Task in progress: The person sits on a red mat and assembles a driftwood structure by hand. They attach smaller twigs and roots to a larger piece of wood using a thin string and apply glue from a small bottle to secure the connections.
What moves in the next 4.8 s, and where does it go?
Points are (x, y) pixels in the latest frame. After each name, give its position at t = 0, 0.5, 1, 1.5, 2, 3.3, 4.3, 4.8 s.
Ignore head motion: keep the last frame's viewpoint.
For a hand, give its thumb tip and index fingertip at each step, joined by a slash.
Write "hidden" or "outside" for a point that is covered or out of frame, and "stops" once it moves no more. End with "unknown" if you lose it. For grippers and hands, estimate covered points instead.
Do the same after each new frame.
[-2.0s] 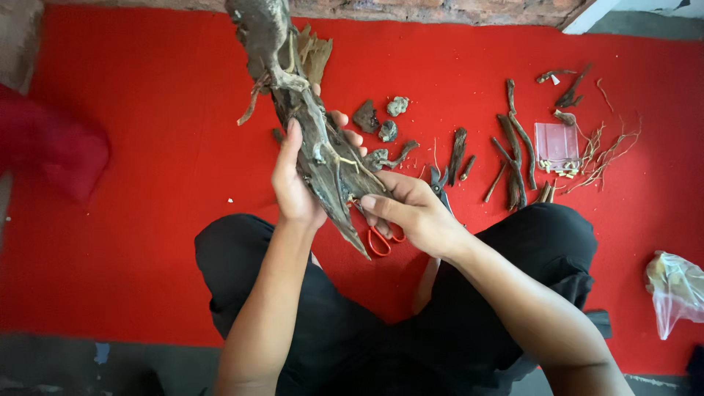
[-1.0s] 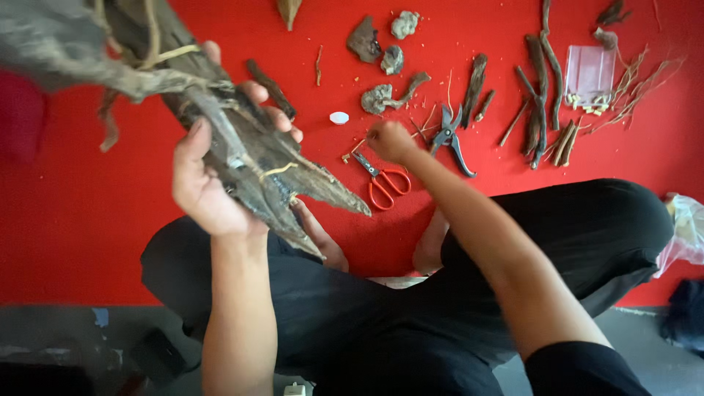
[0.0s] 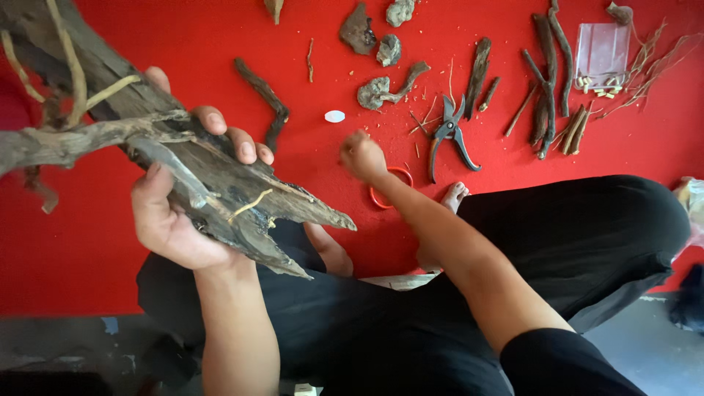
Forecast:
large driftwood structure: (137, 130) (244, 117) (368, 147) (342, 142) (162, 167) (159, 166) (215, 143) (325, 162)
tiny pale twig piece: hidden (365, 62) (374, 78) (385, 99) hidden hidden hidden hidden
tiny thin root piece: hidden hidden hidden hidden hidden hidden (377, 79) (419, 136)
left hand: (162, 165)/(161, 78) (288, 149)/(294, 76) (381, 193)/(387, 157) (356, 183)/(365, 150) (251, 193)/(228, 109) (231, 195)/(199, 110) (314, 192)/(299, 122) (393, 224)/(394, 148)
right hand: (344, 149)/(344, 151) (375, 60)/(376, 59) (406, 109)/(418, 117) (391, 94)/(394, 95) (348, 148)/(350, 153) (369, 138)/(367, 133) (382, 83)/(384, 82) (429, 135)/(432, 135)

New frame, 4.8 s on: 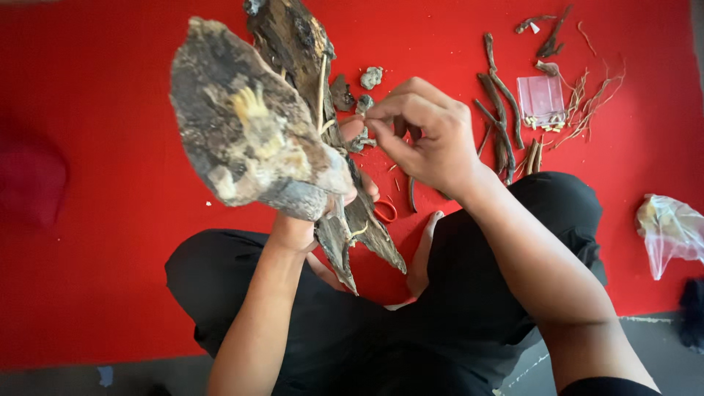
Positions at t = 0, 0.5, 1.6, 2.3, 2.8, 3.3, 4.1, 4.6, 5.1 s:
large driftwood structure: (299, 143) (304, 119) (279, 115) (255, 113) (248, 110) (259, 112) (259, 116) stops
tiny thin root piece: (361, 119) (367, 107) (393, 129) (374, 145) (378, 144) (373, 149) (366, 155) (366, 155) (362, 166)
left hand: (351, 186)/(350, 136) (367, 173)/(370, 156) (345, 159)/(336, 93) (317, 141)/(295, 81) (315, 140)/(294, 83) (322, 155)/(320, 88) (315, 149)/(305, 84) (311, 151)/(302, 85) (310, 147)/(298, 83)
right hand: (368, 118)/(369, 116) (373, 109)/(373, 109) (404, 128)/(403, 128) (381, 146)/(386, 142) (385, 144)/(393, 138) (383, 154)/(395, 142) (376, 163)/(377, 149) (376, 161)/(376, 144) (367, 168)/(372, 156)

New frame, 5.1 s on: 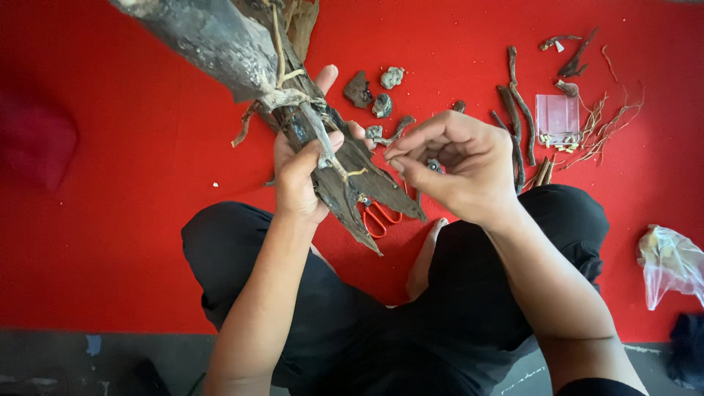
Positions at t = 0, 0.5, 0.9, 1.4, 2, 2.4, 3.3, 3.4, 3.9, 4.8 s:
tiny thin root piece: (386, 160) (366, 162) (366, 162) (363, 164) (365, 163) (367, 163) (364, 164) (361, 163) (364, 169) (365, 173)
left hand: (337, 135)/(330, 71) (333, 124)/(323, 106) (333, 122)/(319, 111) (329, 129)/(306, 74) (336, 124)/(319, 106) (339, 124)/(323, 111) (328, 127)/(305, 84) (324, 129)/(297, 73) (328, 134)/(317, 76) (340, 137)/(334, 79)
right hand: (391, 163)/(398, 151) (375, 164)/(371, 164) (380, 163)/(374, 147) (372, 168)/(379, 166) (376, 165)/(373, 164) (379, 166)/(379, 165) (373, 169)/(373, 162) (371, 170)/(371, 165) (380, 165)/(369, 157) (373, 171)/(364, 172)

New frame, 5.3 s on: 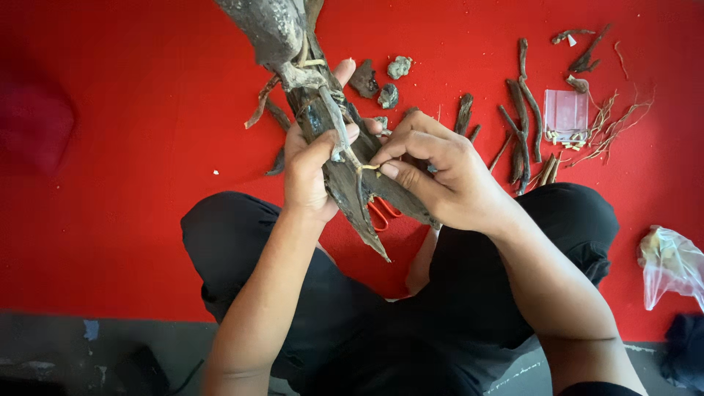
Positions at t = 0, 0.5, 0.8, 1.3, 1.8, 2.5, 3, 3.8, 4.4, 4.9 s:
large driftwood structure: (306, 90) (282, 97) (272, 97) (272, 97) (270, 98) (271, 97) (271, 98) (282, 99) (308, 97) (311, 95)
tiny thin root piece: (376, 167) (371, 157) (366, 155) (364, 155) (363, 155) (363, 155) (362, 155) (368, 158) (374, 167) (375, 169)
left hand: (350, 126)/(347, 65) (336, 122)/(307, 58) (327, 119)/(294, 58) (328, 119)/(295, 58) (329, 121)/(293, 61) (327, 122)/(289, 56) (327, 122)/(290, 56) (333, 123)/(305, 58) (346, 129)/(331, 67) (351, 130)/(336, 68)
right hand: (385, 167)/(371, 165) (384, 166)/(383, 158) (381, 171)/(376, 161) (382, 172)/(367, 156) (377, 180)/(371, 162) (377, 179)/(366, 157) (377, 180)/(367, 160) (388, 159)/(379, 148) (381, 168)/(373, 157) (382, 170)/(372, 165)

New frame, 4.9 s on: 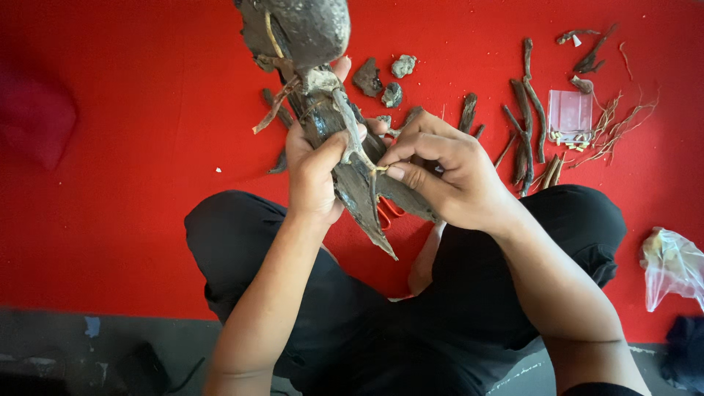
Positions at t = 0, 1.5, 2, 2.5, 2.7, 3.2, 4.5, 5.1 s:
large driftwood structure: (319, 93) (272, 86) (292, 92) (289, 72) (289, 67) (286, 70) (310, 70) (324, 71)
tiny thin root piece: (383, 168) (372, 156) hidden hidden hidden hidden hidden hidden
left hand: (359, 129)/(345, 67) (338, 122)/(316, 54) (331, 132)/(315, 48) (376, 153)/(347, 88) (386, 154)/(357, 96) (387, 151)/(354, 95) (384, 150)/(357, 103) (392, 158)/(367, 107)
right hand: (390, 169)/(380, 164) (400, 159)/(381, 132) (383, 179)/(381, 188) (391, 168)/(374, 161) (392, 165)/(376, 162) (389, 167)/(375, 166) (393, 150)/(381, 141) (393, 156)/(383, 152)

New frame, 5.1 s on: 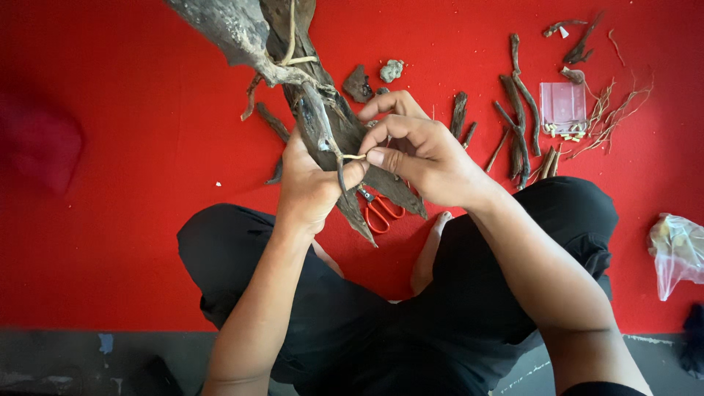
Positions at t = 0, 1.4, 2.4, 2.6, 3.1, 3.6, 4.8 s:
left hand: (371, 160)/(344, 113) (367, 159)/(344, 114) (368, 159)/(345, 108) (368, 159)/(343, 108) (369, 160)/(343, 111) (361, 157)/(338, 102) (356, 158)/(318, 99)
right hand: (370, 158)/(361, 156) (366, 158)/(360, 152) (364, 156)/(357, 149) (363, 155)/(356, 148) (366, 161)/(360, 154) (364, 154)/(358, 147) (366, 158)/(364, 140)

